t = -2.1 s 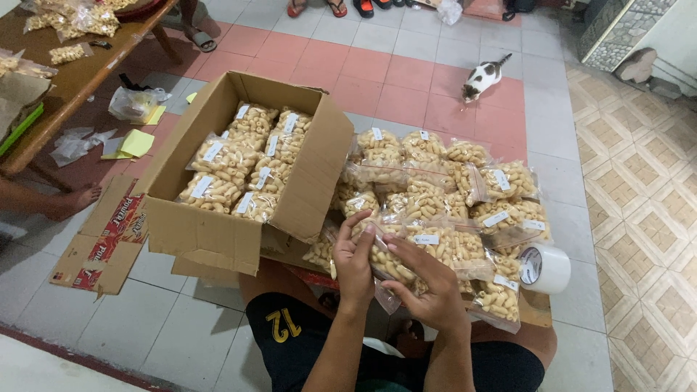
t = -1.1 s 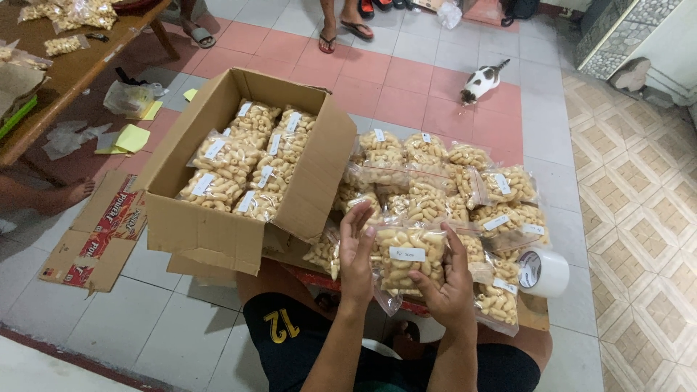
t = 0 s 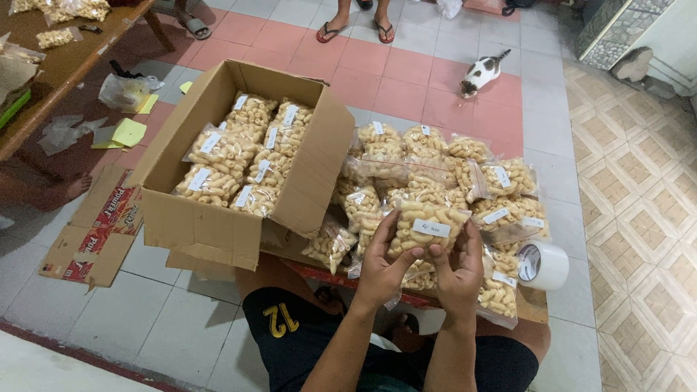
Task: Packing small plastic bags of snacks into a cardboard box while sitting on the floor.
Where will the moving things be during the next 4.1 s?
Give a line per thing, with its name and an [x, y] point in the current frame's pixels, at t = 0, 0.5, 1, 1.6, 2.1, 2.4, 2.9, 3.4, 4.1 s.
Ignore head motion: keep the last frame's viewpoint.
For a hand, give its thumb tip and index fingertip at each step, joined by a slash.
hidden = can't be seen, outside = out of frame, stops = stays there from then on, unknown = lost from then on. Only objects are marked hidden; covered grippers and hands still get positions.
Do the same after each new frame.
labeled clear bag of puffed snacks: [429, 231] [425, 228] [420, 219] [421, 220] [418, 219] [419, 216] [419, 214] [408, 208] [261, 106]
left hand: [425, 251]/[402, 207] [416, 245]/[397, 209] [412, 239]/[392, 208] [410, 238]/[392, 209] [403, 235]/[390, 207] [403, 235]/[390, 208] [393, 231]/[395, 216] [357, 227]/[363, 216] [239, 158]/[220, 120]
right hand: [433, 248]/[461, 216] [430, 244]/[458, 217] [424, 242]/[453, 215] [423, 240]/[452, 213] [417, 238]/[446, 213] [416, 237]/[451, 217] [420, 231]/[453, 217] [402, 225]/[436, 209] [272, 107]/[267, 81]

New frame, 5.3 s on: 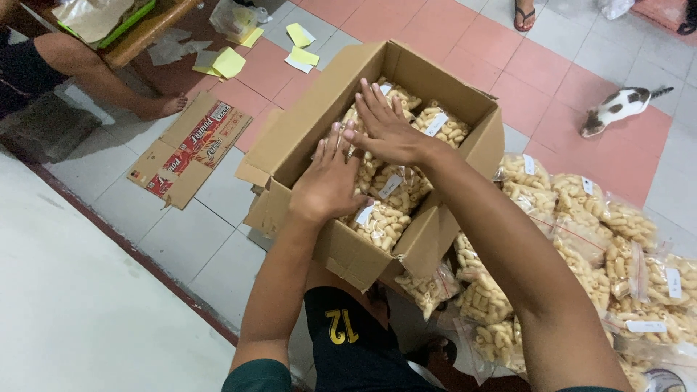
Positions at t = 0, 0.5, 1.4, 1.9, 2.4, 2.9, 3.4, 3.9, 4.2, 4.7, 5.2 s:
right hand: [343, 132]/[358, 97] [352, 118]/[367, 92] [342, 140]/[364, 96] [343, 138]/[363, 96] [342, 138]/[363, 97] [342, 140]/[362, 97] [342, 139]/[361, 97] [342, 138]/[362, 97] [341, 139]/[363, 96] [342, 139]/[363, 97] [363, 108]/[378, 64]

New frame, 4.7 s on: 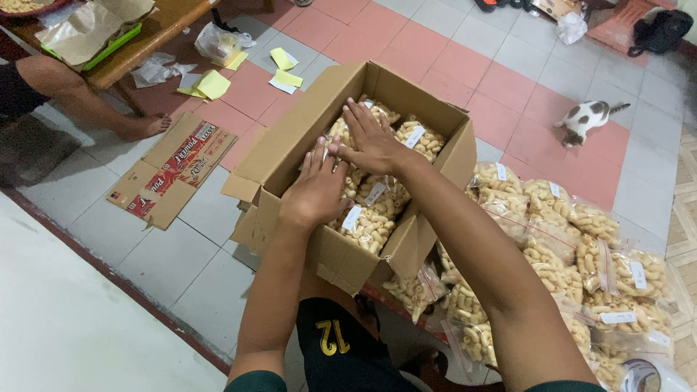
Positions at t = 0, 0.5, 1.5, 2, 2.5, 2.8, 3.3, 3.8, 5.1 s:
labeled clear zip bag of puffed snacks: [502, 210] [502, 210] [502, 210] [502, 210] [511, 232] [534, 250] [566, 292] [559, 316] [576, 340]
left hand: [349, 203]/[342, 160] [349, 206]/[346, 156] [457, 229]/[472, 215] [509, 244]/[525, 218] [502, 224]/[507, 222] [529, 225]/[538, 221] [547, 259]/[563, 258] [542, 291]/[560, 294] [550, 334]/[550, 323]
right hand: [328, 148]/[346, 110] [347, 119]/[359, 79] [620, 333]/[601, 326] outside/[656, 382] outside outside/[658, 384] [619, 362]/[607, 355] [548, 328]/[607, 322] [584, 346]/[583, 349]

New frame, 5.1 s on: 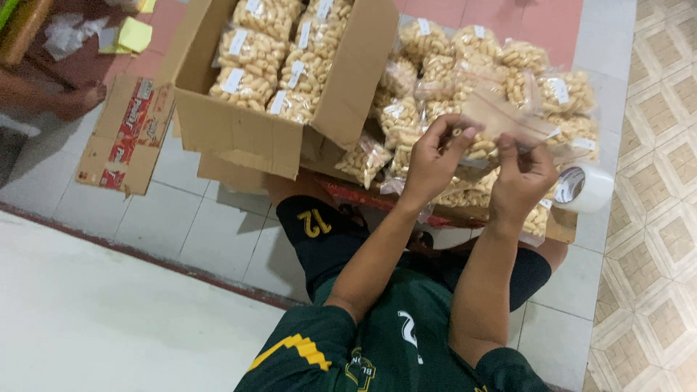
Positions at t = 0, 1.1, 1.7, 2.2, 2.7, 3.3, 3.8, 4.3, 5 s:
labeled clear zip bag of puffed snacks: [495, 133] [465, 112] [454, 102] [451, 102] [474, 83] [455, 33] outside outside outside
left hand: [472, 134]/[473, 127] [441, 107]/[428, 78] [425, 77]/[414, 50] [418, 55]/[401, 35] [441, 89]/[428, 56] [419, 86]/[395, 32] outside [270, 75]/[254, 18] [294, 47]/outside
right hand: [502, 135]/[504, 140] [443, 126]/[456, 101] [430, 115]/[447, 84] [433, 116]/[471, 79] [465, 93]/[490, 63] [436, 35]/[462, 10] outside outside outside

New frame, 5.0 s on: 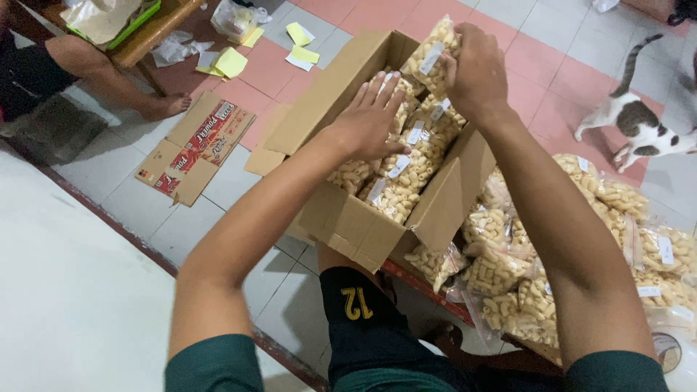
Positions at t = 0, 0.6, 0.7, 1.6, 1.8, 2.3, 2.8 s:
labeled clear zip bag of puffed snacks: [435, 57] [402, 61] [400, 61] [394, 73] stops
left hand: [407, 151]/[401, 88] [405, 141]/[398, 94] [405, 139]/[399, 93] [401, 141]/[394, 94] [401, 141]/[394, 94] [404, 141]/[389, 98] [401, 143]/[389, 100]
right hand: [445, 52]/[457, 28] [415, 54]/[417, 40] [414, 52]/[417, 40] [400, 73]/[393, 55] [400, 76]/[392, 53] [387, 83]/[391, 55] [386, 84]/[396, 53]

